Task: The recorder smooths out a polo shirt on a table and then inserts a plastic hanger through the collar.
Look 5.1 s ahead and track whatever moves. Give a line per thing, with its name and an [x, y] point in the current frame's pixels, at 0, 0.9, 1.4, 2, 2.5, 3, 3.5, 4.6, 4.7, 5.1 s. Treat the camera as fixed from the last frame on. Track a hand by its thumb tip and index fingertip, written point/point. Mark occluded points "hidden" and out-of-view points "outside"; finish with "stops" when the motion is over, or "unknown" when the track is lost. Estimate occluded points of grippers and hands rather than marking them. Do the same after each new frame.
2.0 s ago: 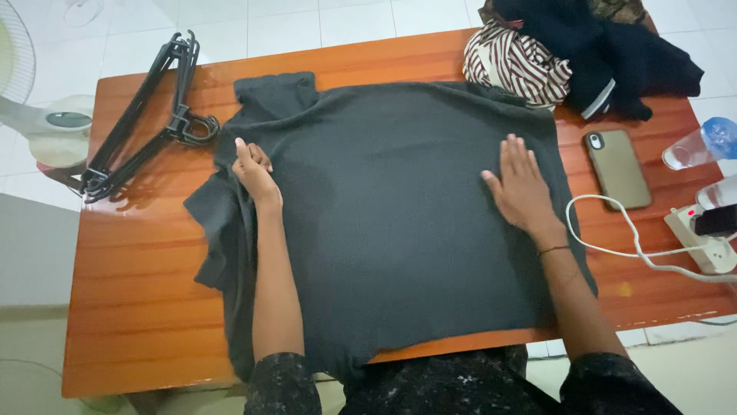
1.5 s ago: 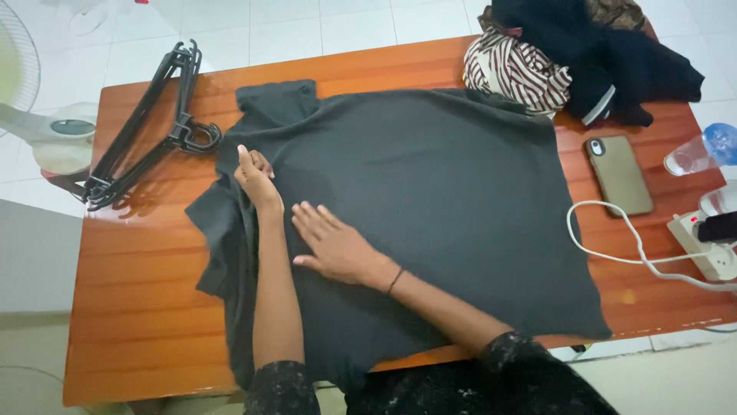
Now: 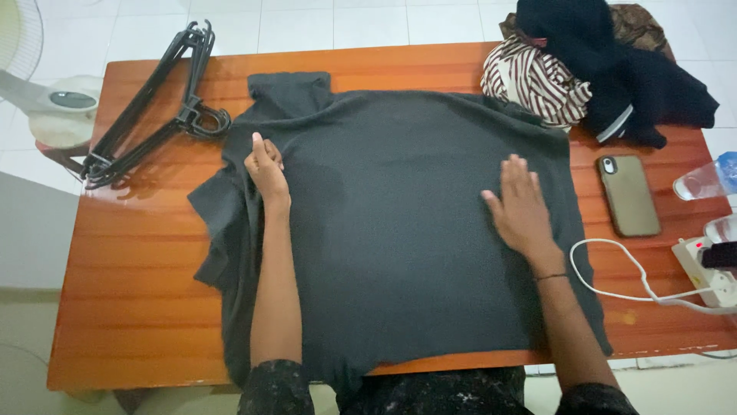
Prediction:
right hand: [486, 191]/[504, 163] [441, 199]/[454, 164] [350, 215]/[361, 175] [493, 192]/[510, 164] [308, 261]/[316, 216] [509, 208]/[533, 179] [307, 293]/[314, 243] [307, 324]/[308, 269] [335, 304]/[337, 253] [527, 254]/[549, 219]

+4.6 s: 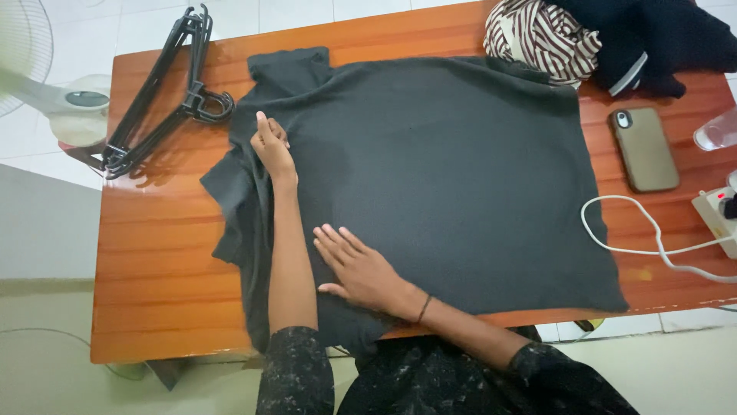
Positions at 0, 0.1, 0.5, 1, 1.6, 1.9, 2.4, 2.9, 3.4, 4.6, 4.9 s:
right hand: [315, 292]/[314, 241] [342, 273]/[341, 224] [530, 215]/[552, 178] [325, 278]/[324, 232] [513, 199]/[542, 172] [347, 257]/[345, 212] [501, 209]/[518, 176] [339, 271]/[335, 225] [504, 228]/[521, 191] [489, 141]/[519, 120] [312, 210]/[313, 172]

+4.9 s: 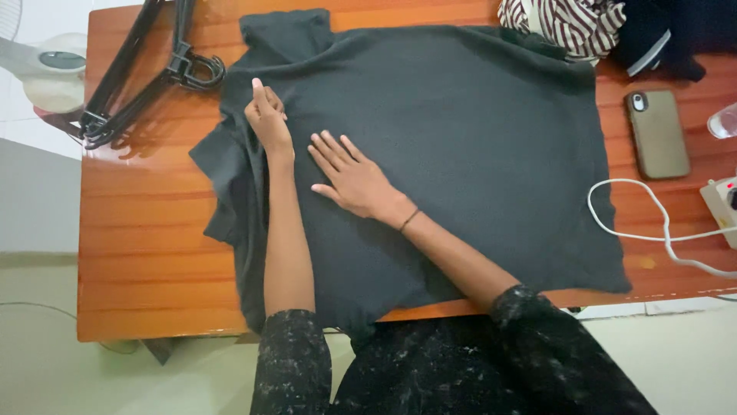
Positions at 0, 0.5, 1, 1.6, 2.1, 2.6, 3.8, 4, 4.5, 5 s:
right hand: [309, 189]/[311, 148] [525, 115]/[552, 84] [294, 199]/[296, 154] [479, 118]/[507, 81] [337, 171]/[344, 131] [497, 116]/[519, 85] [325, 167]/[332, 125] [309, 193]/[312, 152] [521, 106]/[542, 84] [314, 193]/[316, 150]

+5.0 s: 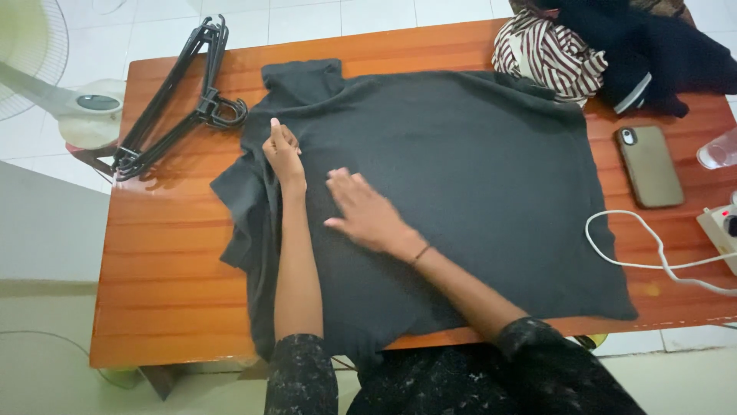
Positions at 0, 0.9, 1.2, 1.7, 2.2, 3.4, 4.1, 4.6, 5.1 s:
left hand: [272, 119]/[286, 149] [271, 118]/[285, 149] [271, 120]/[286, 151] [271, 119]/[286, 150] [273, 119]/[285, 152] [274, 120]/[287, 152] [274, 120]/[287, 153] [304, 125]/[305, 152] [346, 261]/[346, 224]
right hand: [326, 223]/[329, 183] [325, 260]/[328, 213] [477, 187]/[491, 154] [334, 281]/[332, 233] [511, 218]/[533, 185] [469, 221]/[487, 186] [516, 207]/[542, 181] [511, 203]/[540, 175] [406, 251]/[401, 204]

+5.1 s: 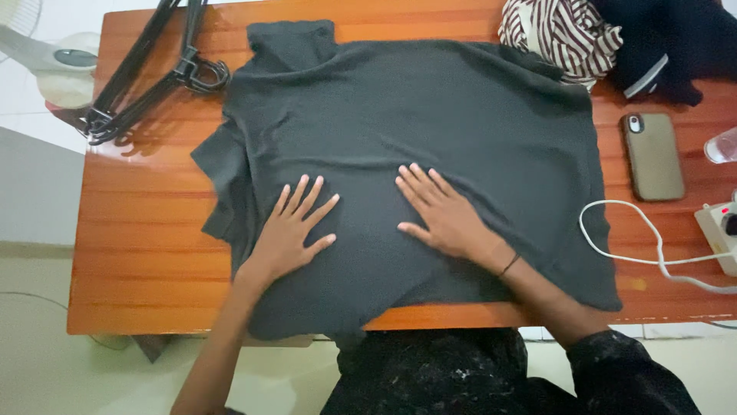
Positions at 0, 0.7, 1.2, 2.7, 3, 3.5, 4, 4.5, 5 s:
dark grey polo shirt: [415, 167] [451, 116] [457, 125] stops
left hand: [335, 237]/[337, 199] [381, 131]/[391, 122] [366, 172]/[375, 141] [359, 165]/[373, 138] stops
right hand: [398, 230]/[396, 182] [400, 182]/[387, 161] [403, 331]/[360, 276] [352, 266]/[328, 217] [375, 338]/[332, 273] [363, 306]/[336, 247] [360, 288]/[334, 226] [358, 266]/[335, 212] [358, 296]/[327, 247]

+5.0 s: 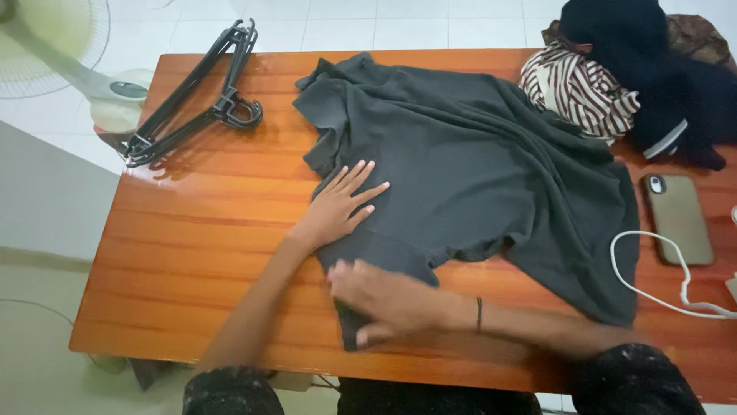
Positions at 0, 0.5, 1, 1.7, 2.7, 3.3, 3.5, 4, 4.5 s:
right hand: [357, 344]/[330, 289] [367, 372]/[329, 321] [369, 392]/[329, 335] [361, 337]/[337, 275] [361, 357]/[328, 304] [353, 354]/[323, 307] [352, 332]/[334, 275] [352, 304]/[335, 259] [364, 383]/[331, 341]

